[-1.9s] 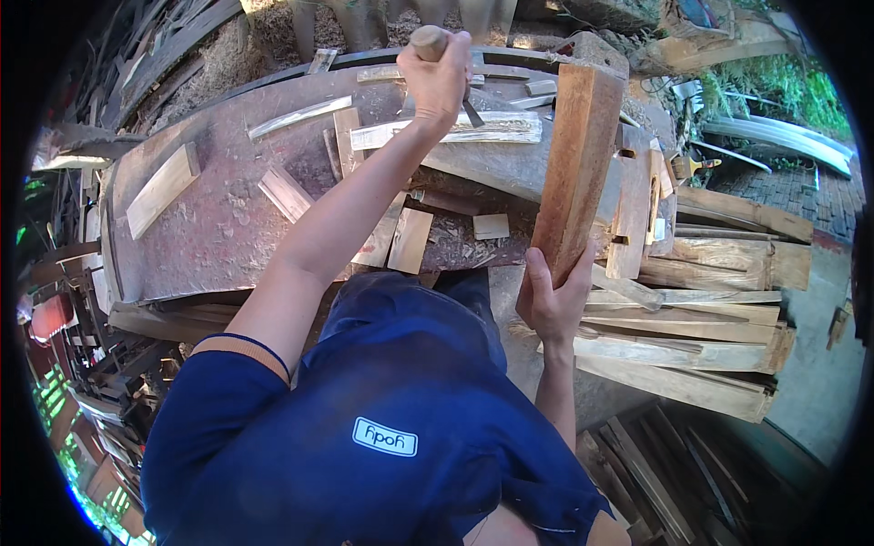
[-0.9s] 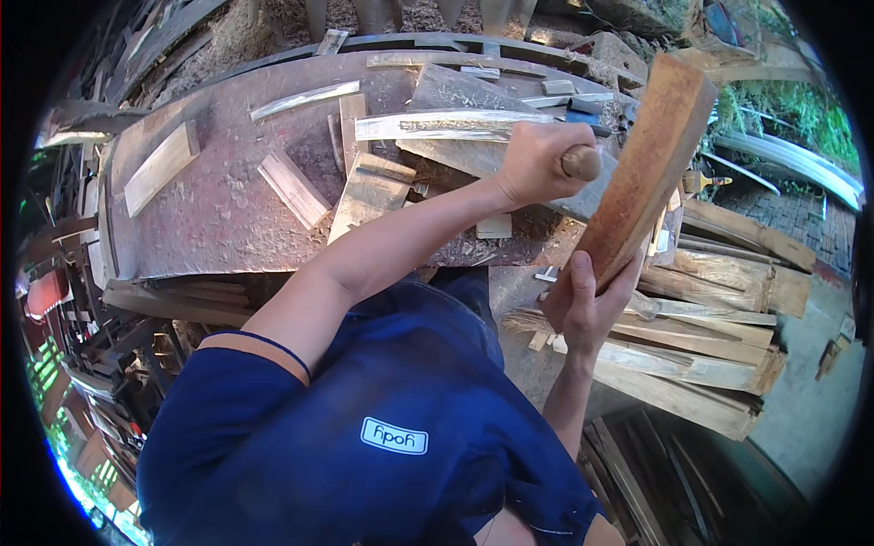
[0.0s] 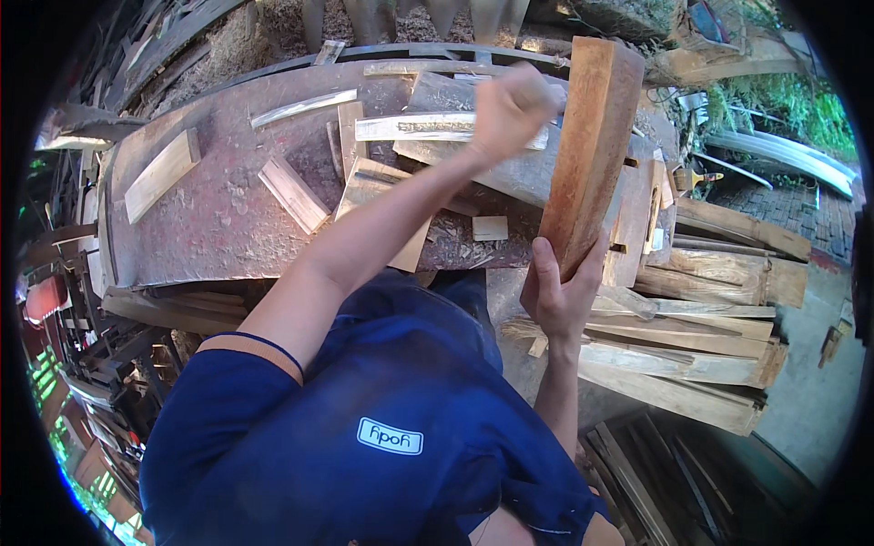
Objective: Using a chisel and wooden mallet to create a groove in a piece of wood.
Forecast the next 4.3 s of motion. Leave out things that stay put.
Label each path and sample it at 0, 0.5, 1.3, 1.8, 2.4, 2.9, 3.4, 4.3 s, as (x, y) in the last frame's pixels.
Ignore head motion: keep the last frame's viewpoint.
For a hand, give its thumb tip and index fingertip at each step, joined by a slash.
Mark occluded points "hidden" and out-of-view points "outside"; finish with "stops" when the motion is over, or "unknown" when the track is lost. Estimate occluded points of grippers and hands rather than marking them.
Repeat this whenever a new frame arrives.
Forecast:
chisel with round wooden handle: (526, 91) (456, 58) (537, 162) (521, 101) (452, 60) (542, 156) (516, 116) (493, 101)
long brown wooden block mallet: (587, 164) (590, 178) (573, 150) (589, 165) (582, 181) (591, 143) (581, 154) (629, 168)
left hand: (555, 100)/(541, 101) (484, 39)/(479, 54) (568, 168)/(562, 150) (545, 109)/(531, 109) (486, 47)/(479, 60) (562, 158)/(553, 147) (545, 125)/(531, 119) (521, 96)/(507, 99)
right hand: (538, 241)/(577, 223) (547, 247)/(579, 232) (542, 240)/(588, 218) (539, 237)/(575, 218) (541, 249)/(577, 228) (545, 241)/(599, 221) (531, 233)/(567, 214) (553, 245)/(594, 224)

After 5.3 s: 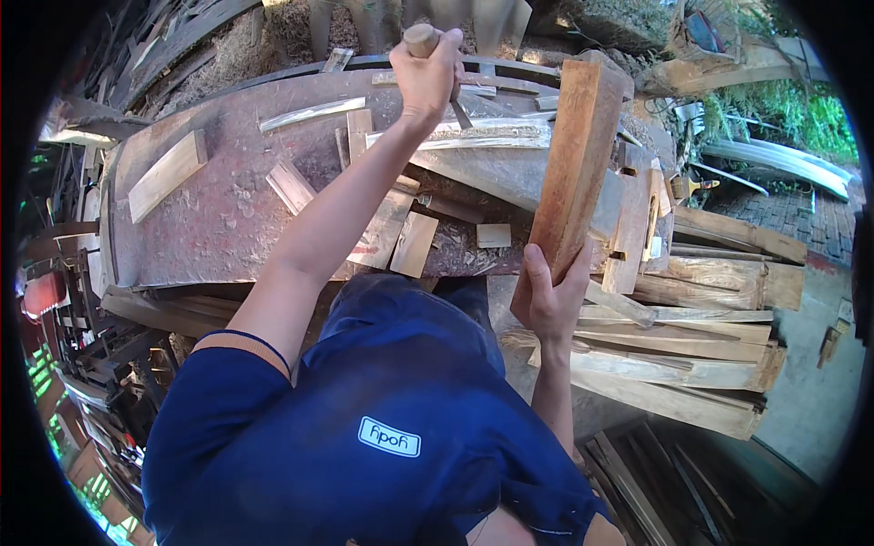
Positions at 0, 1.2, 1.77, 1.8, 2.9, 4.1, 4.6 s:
chisel with round wooden handle: (436, 66) (536, 155) (410, 79) (411, 78) (516, 160) (524, 170) (502, 98)
long brown wooden block mallet: (572, 177) (607, 141) (563, 167) (564, 167) (550, 146) (561, 154) (567, 156)
left hand: (461, 35)/(456, 49) (551, 161)/(551, 136) (412, 27)/(414, 55) (414, 26)/(415, 55) (549, 168)/(544, 150) (549, 176)/(551, 156) (530, 111)/(520, 106)
right hand: (534, 245)/(565, 229) (531, 230)/(578, 209) (527, 246)/(562, 226) (527, 246)/(561, 227) (515, 235)/(561, 212) (526, 247)/(570, 222) (520, 242)/(559, 220)

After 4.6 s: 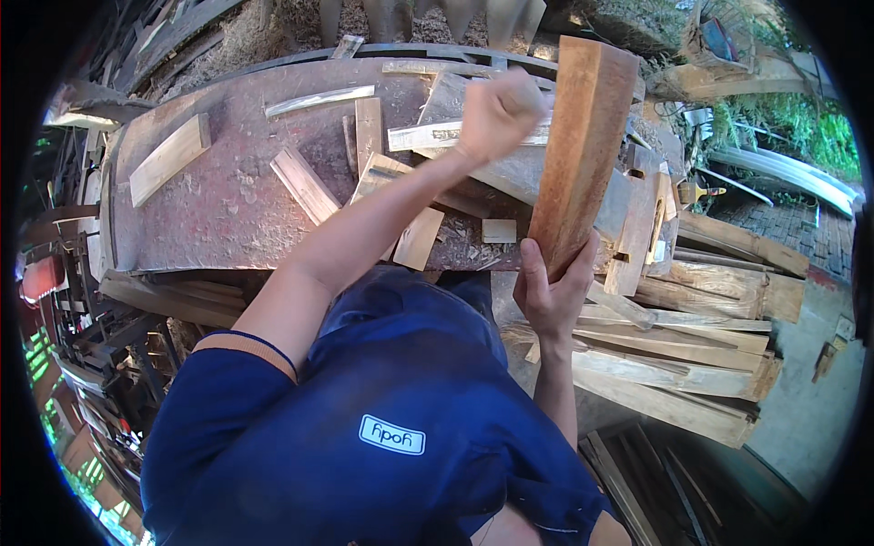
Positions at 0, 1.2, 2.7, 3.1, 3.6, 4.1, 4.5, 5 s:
chisel with round wooden handle: (518, 96) (541, 148) (545, 128) (547, 164) (433, 70) (454, 67) (469, 72) (517, 166)
long brown wooden block mallet: (580, 158) (583, 142) (694, 190) (599, 154) (565, 171) (569, 181) (567, 178) (556, 156)
left hand: (545, 110)/(535, 105) (568, 152)/(561, 135) (561, 133)/(552, 118) (563, 164)/(558, 149) (455, 30)/(448, 42) (490, 63)/(479, 75) (502, 70)/(490, 81) (542, 168)/(540, 151)
right hand: (529, 243)/(569, 222) (542, 225)/(587, 205) (578, 247)/(618, 220) (549, 246)/(592, 227) (523, 245)/(556, 228) (527, 251)/(559, 237) (527, 247)/(558, 232) (519, 251)/(566, 224)

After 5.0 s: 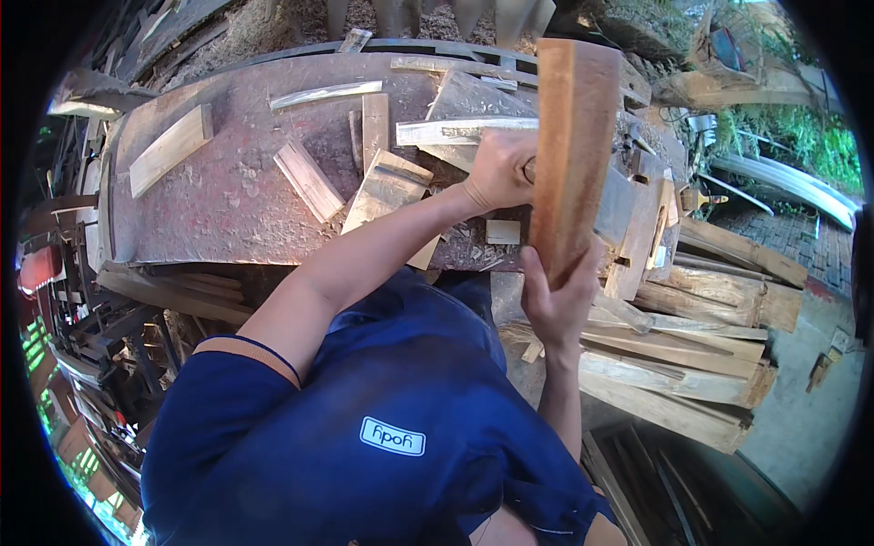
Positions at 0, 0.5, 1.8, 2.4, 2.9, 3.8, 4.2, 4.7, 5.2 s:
chisel with round wooden handle: (530, 169) (529, 110) (561, 155) (487, 41) (529, 55) (562, 141) (457, 59) (532, 65) (573, 150)
long brown wooden block mallet: (571, 161) (588, 167) (611, 145) (604, 176) (617, 178) (600, 152) (595, 179) (603, 188) (609, 152)
left hand: (555, 172)/(555, 156) (553, 123)/(542, 114) (576, 163)/(578, 140) (523, 23)/(516, 32) (558, 62)/(544, 66) (586, 151)/(582, 132) (473, 18)/(467, 27) (561, 71)/(544, 76) (596, 158)/(590, 140)
right hand: (530, 256)/(576, 230) (534, 247)/(570, 230) (548, 229)/(593, 211) (558, 242)/(589, 227) (566, 246)/(595, 228) (553, 230)/(590, 214) (553, 246)/(583, 233) (561, 252)/(591, 241) (563, 231)/(608, 216)

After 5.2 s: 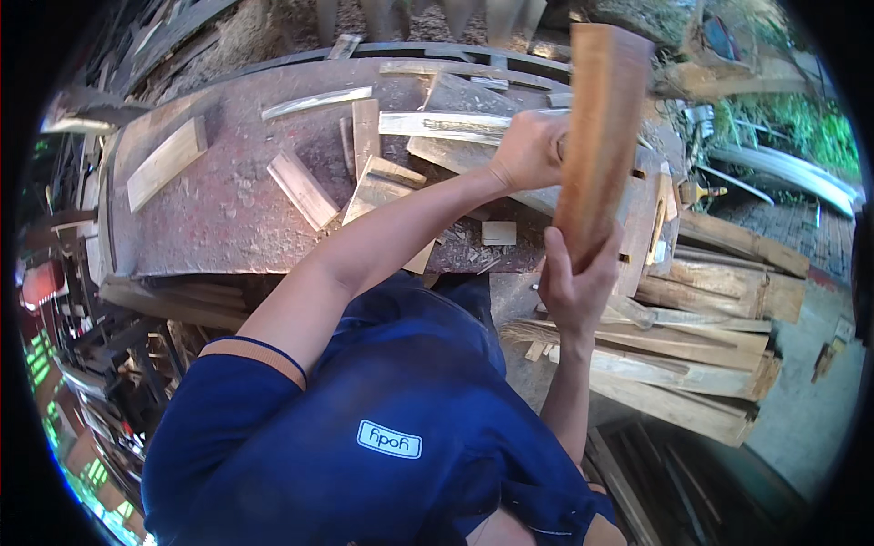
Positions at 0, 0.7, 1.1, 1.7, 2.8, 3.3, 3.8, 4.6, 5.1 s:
chisel with round wooden handle: (563, 146) (457, 55) (506, 49) (568, 137) (494, 47) (504, 64) (543, 174) (510, 53) (559, 174)
long brown wooden block mallet: (599, 147) (599, 179) (604, 190) (610, 131) (606, 180) (606, 167) (591, 151) (599, 177) (651, 179)
left hand: (587, 154)/(580, 135) (479, 21)/(474, 30) (536, 49)/(525, 60) (594, 147)/(587, 129) (529, 49)/(516, 60) (536, 68)/(521, 76) (565, 178)/(562, 158) (540, 56)/(527, 65) (574, 171)/(568, 155)
right hand: (554, 230)/(601, 213) (553, 245)/(583, 229) (558, 254)/(592, 238) (575, 224)/(624, 211) (561, 246)/(588, 232) (559, 237)/(588, 221) (543, 239)/(584, 222) (552, 246)/(582, 231) (553, 262)/(620, 243)

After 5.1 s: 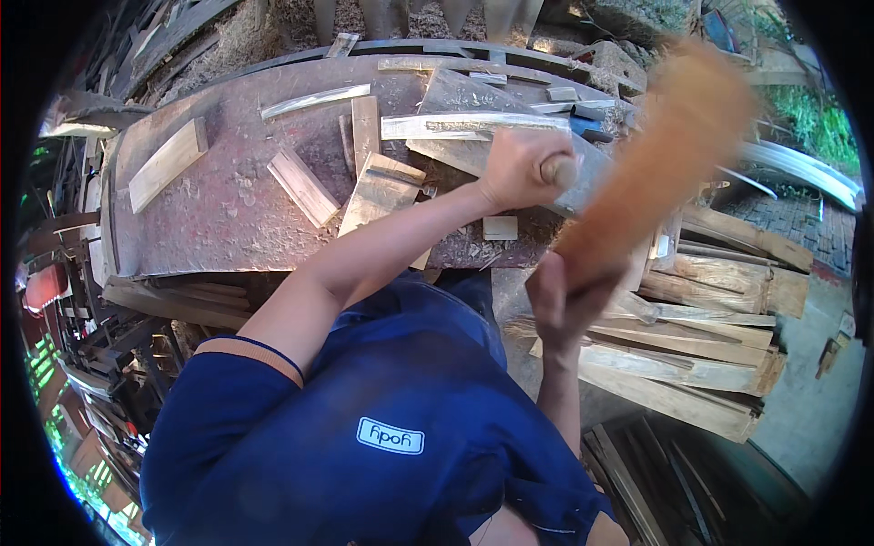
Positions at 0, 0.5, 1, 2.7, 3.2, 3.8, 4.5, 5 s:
chisel with round wooden handle: (556, 169) (551, 156) (541, 85) (519, 72) (556, 156) (492, 66) (533, 78) (568, 151)
long brown wooden block mallet: (647, 171) (601, 175) (616, 184) (609, 188) (591, 160) (609, 179) (625, 189) (605, 156)
left hand: (571, 166)/(564, 150) (572, 169)/(560, 154) (573, 91)/(554, 95) (548, 67)/(534, 77) (591, 166)/(578, 152) (531, 44)/(522, 59) (564, 80)/(547, 87) (597, 162)/(585, 146)
right hand: (550, 256)/(618, 236) (541, 248)/(586, 230) (563, 246)/(601, 229) (559, 249)/(597, 234) (554, 250)/(603, 228) (554, 246)/(591, 231) (570, 248)/(605, 230) (560, 238)/(600, 222)

